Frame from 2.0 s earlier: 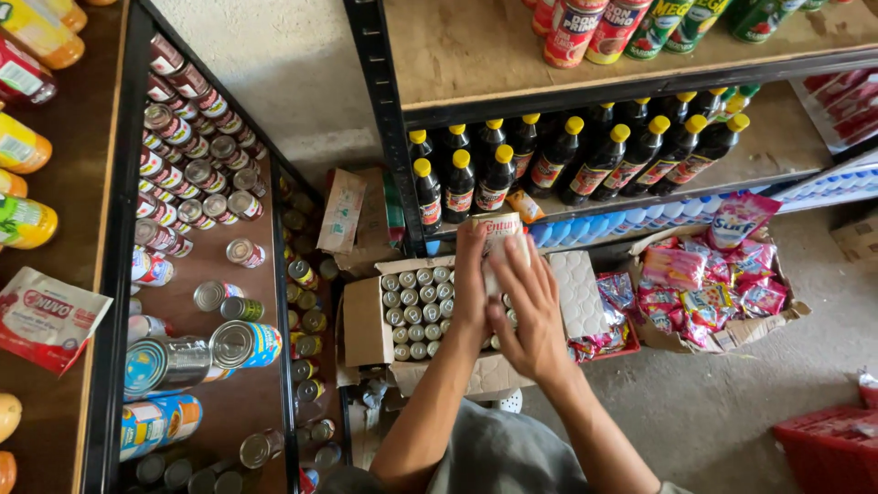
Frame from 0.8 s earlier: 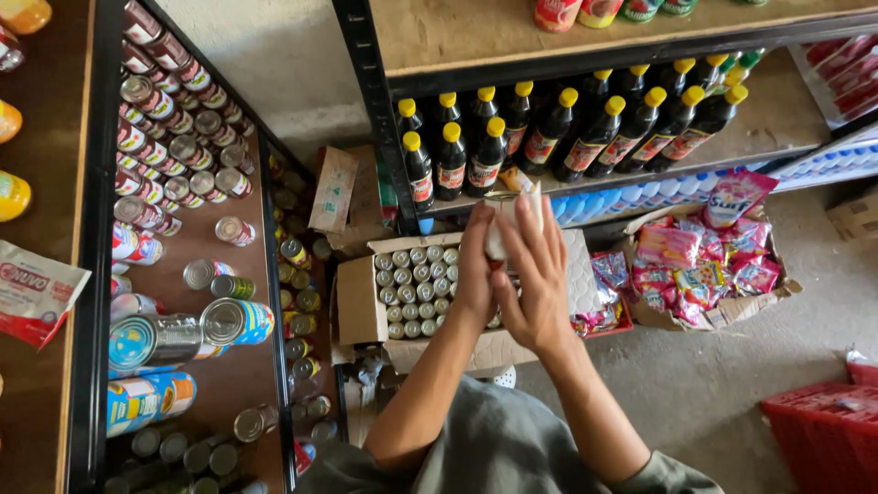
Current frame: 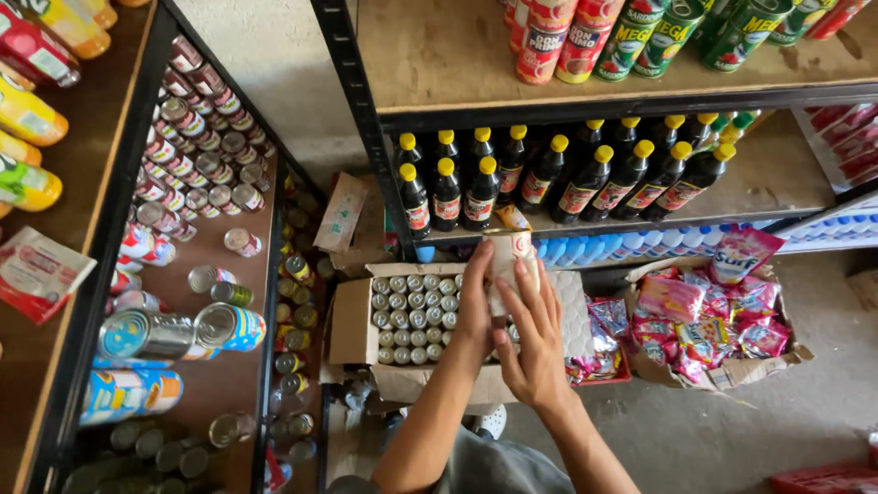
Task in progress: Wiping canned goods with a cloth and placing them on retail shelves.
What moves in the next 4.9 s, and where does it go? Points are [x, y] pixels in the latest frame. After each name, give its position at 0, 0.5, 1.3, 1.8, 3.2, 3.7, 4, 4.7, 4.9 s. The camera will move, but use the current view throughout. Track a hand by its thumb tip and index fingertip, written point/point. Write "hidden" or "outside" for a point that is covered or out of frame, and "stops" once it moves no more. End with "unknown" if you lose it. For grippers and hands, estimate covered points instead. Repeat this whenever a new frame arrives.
white-labelled Century tuna can: [508, 263] [506, 275] [466, 280] [498, 276] [453, 234] [459, 236] [459, 233] [472, 236] [464, 237]
small white wiping cloth: [510, 268] [508, 290] [463, 279] [503, 269] [455, 232] [464, 239] [472, 253] [475, 234] [470, 235]
left hand: [496, 235]/[517, 234] [490, 246]/[520, 247] [455, 254]/[481, 261] [484, 239]/[521, 246] [439, 210]/[467, 214] [447, 206]/[460, 218] [442, 213]/[458, 218] [455, 211]/[472, 211] [452, 208]/[484, 212]
right hand: [498, 333]/[499, 282] [500, 346]/[497, 293] [446, 321]/[450, 274] [490, 312]/[487, 260] [438, 286]/[439, 235] [448, 289]/[452, 244] [443, 311]/[446, 262] [451, 284]/[458, 238] [447, 291]/[452, 243]

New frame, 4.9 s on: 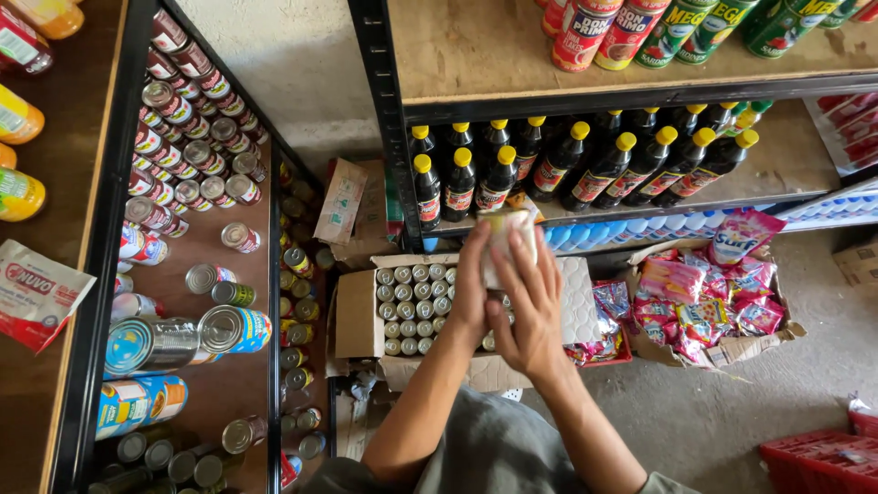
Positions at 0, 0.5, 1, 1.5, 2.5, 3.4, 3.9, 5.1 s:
small white wiping cloth: [513, 244] [512, 251] [516, 251] [516, 249] [516, 271] [546, 264] [531, 289] [545, 248]
left hand: [493, 215]/[523, 216] [494, 214]/[525, 215] [500, 217]/[529, 223] [486, 224]/[520, 230] [482, 233]/[502, 217] [527, 247]/[515, 225] [532, 275]/[514, 223] [537, 253]/[522, 225]
right hand: [490, 304]/[493, 252] [504, 313]/[499, 257] [502, 319]/[503, 258] [492, 302]/[496, 247] [507, 301]/[508, 267] [547, 282]/[533, 268] [540, 294]/[535, 294] [544, 257]/[534, 260]

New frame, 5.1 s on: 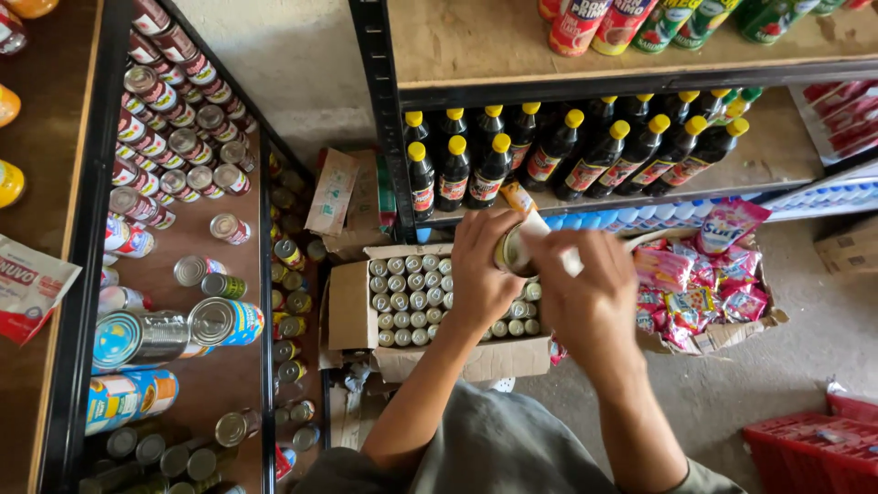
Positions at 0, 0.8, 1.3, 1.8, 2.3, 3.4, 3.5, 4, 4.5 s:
small white wiping cloth: [546, 240] [549, 238] [552, 248] [538, 260] [521, 268] [509, 276] [531, 267] [515, 258] [527, 249]
left hand: [536, 246]/[521, 218] [521, 245]/[526, 218] [531, 242]/[528, 217] [525, 247]/[526, 216] [529, 247]/[523, 222] [523, 244]/[519, 222] [511, 243]/[512, 216] [531, 243]/[524, 220] [521, 240]/[520, 216]
right hand: [545, 250]/[534, 253] [557, 249]/[531, 247] [562, 250]/[533, 238] [539, 256]/[528, 253] [529, 260]/[521, 261] [524, 271]/[508, 275] [540, 262]/[531, 270] [527, 257]/[515, 259] [541, 249]/[526, 249]

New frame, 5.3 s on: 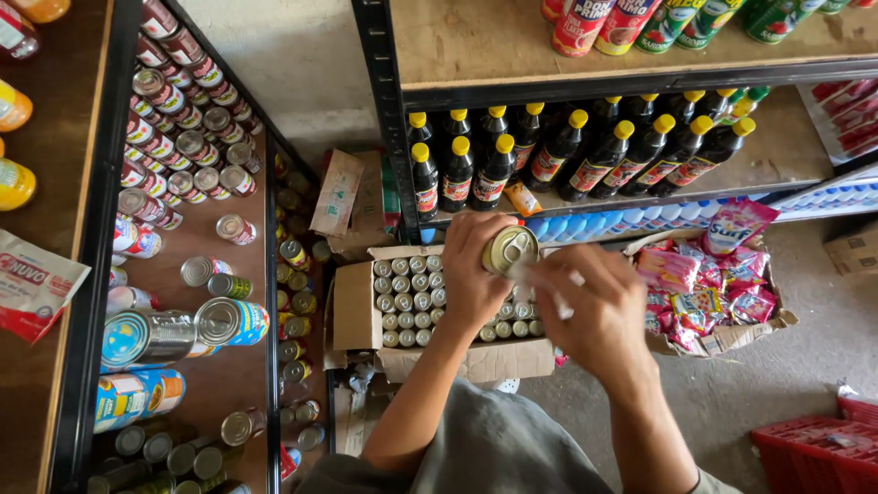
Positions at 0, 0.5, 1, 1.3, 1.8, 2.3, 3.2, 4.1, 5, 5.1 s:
white-labelled Century tuna can: [508, 251] [490, 231] [510, 236] [491, 230] [497, 237] [509, 240] [492, 232] stops
small white wiping cloth: [532, 279] [522, 283] [554, 255] [505, 246] [522, 255] [552, 254] [521, 265] [510, 260] stops
left hand: [518, 242]/[516, 219] [524, 239]/[481, 198] [486, 207]/[525, 217] [476, 211]/[520, 215] [479, 217]/[499, 224] [495, 223]/[496, 234] [474, 204]/[480, 219] [472, 209]/[479, 224] [479, 211]/[484, 227] [473, 208]/[478, 225]
right hand: [534, 275]/[530, 275] [533, 285]/[520, 278] [580, 248]/[565, 272] [519, 259]/[504, 257] [522, 267]/[524, 261] [542, 261]/[539, 258] [505, 264]/[493, 266] [512, 261]/[499, 266] [505, 258]/[499, 266] [507, 264]/[501, 273]

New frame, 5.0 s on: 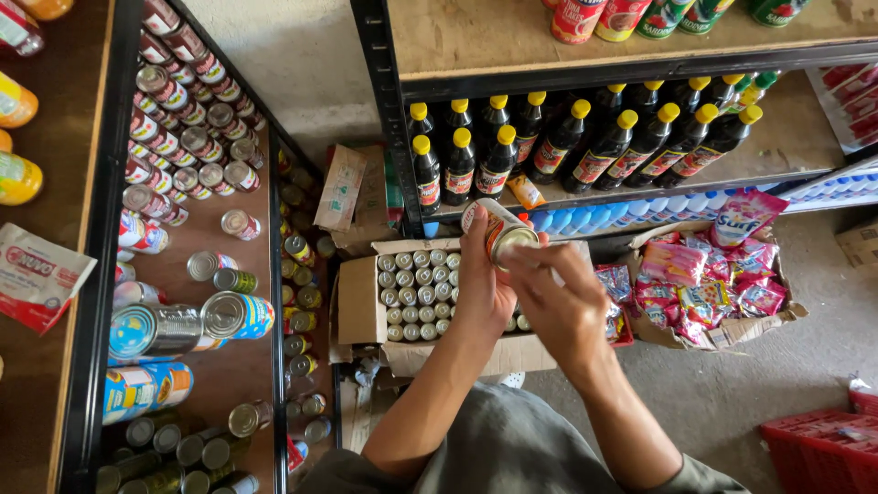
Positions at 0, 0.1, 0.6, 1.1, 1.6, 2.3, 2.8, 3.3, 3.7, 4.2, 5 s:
white-labelled Century tuna can: [499, 233] [497, 231] [507, 234] [505, 229] [520, 215] [499, 218] [510, 198] [497, 135] [490, 7] outside outside
small white wiping cloth: [514, 255] [513, 258] [523, 252] [532, 248] [536, 249] [524, 236] [522, 233] [574, 193] [519, 78] hidden hidden
left hand: [485, 207]/[490, 224] [478, 205]/[484, 221] [490, 205]/[498, 221] [487, 197]/[491, 213] [507, 186]/[507, 203] [486, 188]/[489, 203] [499, 164]/[502, 177] [527, 137]/[465, 90] [520, 33]/outside outside outside
right hand: [512, 255]/[505, 263] [513, 260]/[507, 269] [519, 253]/[514, 265] [532, 252]/[523, 258] [529, 247]/[521, 258] [523, 241]/[517, 250] [516, 241]/[509, 246] [574, 197]/[580, 197] [507, 73]/[507, 60] [485, 71]/[485, 66] [482, 61]/[488, 64]

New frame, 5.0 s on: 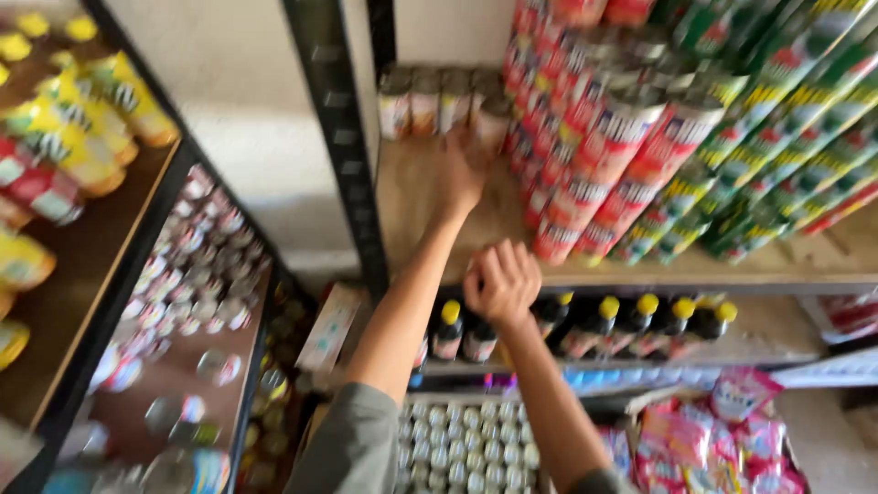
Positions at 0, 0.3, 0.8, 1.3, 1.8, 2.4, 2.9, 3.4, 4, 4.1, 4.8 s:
small white wiping cloth: hidden hidden [532, 409] [547, 459] outside [526, 445] [529, 463] [534, 469] [510, 449] [499, 448] [536, 457]
white-labelled Century tuna can: hidden hidden hidden hidden [455, 414] [465, 422] [483, 440] [488, 456] [411, 375] [410, 373] [496, 432]
left hand: [485, 146]/[465, 133] [484, 246]/[480, 228] [525, 413]/[524, 393] [486, 445]/[488, 419] [454, 436]/[470, 405] [478, 440]/[470, 393] [501, 481]/[474, 409] [509, 490]/[483, 424] [373, 381]/[405, 372] [370, 381]/[406, 369] [520, 467]/[488, 396]
right hand: [475, 266]/[481, 269] [491, 255]/[498, 262] [528, 409]/[532, 397] [548, 460]/[557, 445] outside/[553, 492] [520, 447]/[521, 432] [526, 468]/[533, 454] [520, 466]/[527, 452] [508, 457]/[511, 445] [499, 457]/[501, 446] [527, 458]/[531, 449]

